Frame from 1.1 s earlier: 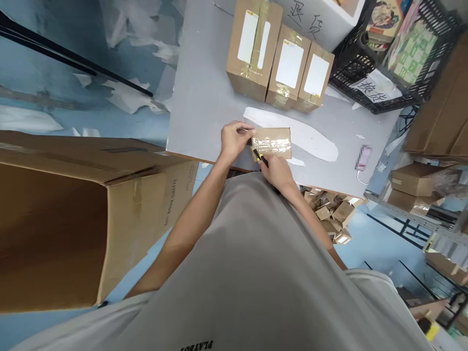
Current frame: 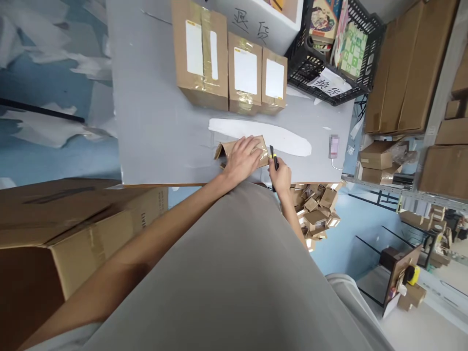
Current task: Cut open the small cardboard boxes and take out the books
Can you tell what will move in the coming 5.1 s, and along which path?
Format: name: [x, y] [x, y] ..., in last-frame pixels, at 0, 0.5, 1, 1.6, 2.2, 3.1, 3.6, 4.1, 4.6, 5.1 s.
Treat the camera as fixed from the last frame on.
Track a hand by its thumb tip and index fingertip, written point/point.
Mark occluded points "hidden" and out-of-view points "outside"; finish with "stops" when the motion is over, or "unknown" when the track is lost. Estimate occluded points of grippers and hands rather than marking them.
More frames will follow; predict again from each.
yellow and black utility knife: [274, 158] [272, 159] [270, 161] [270, 160] [279, 161] [286, 156] [289, 162] stops
left hand: [260, 158]/[267, 154] [264, 168]/[267, 157] [262, 165]/[267, 156] [263, 166]/[269, 155] [264, 168]/[265, 155] [213, 161]/[209, 156] [216, 158]/[212, 159] [234, 155]/[218, 146] [234, 154]/[224, 147] [232, 154]/[217, 146]
right hand: [271, 159]/[269, 161] [270, 160]/[270, 161] [267, 160]/[270, 161] [271, 161]/[272, 164] [277, 162]/[278, 162] [288, 156]/[287, 152] [250, 150]/[254, 135] [261, 156]/[262, 140] [269, 155]/[260, 140] [262, 155]/[262, 147]

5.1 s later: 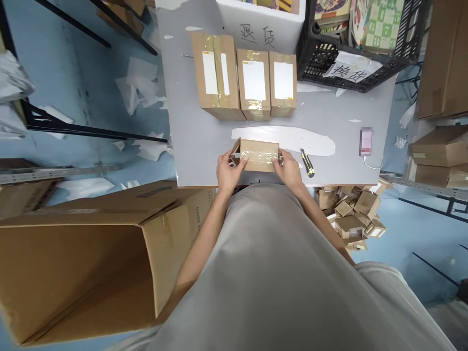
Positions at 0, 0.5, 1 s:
small taped cardboard box: [259, 156] [278, 159] [285, 158]
left hand: [246, 158]/[235, 152] [255, 158]/[254, 151] [264, 153]/[266, 160]
right hand: [273, 158]/[275, 149] [308, 153]/[308, 151] [312, 157]/[309, 154]

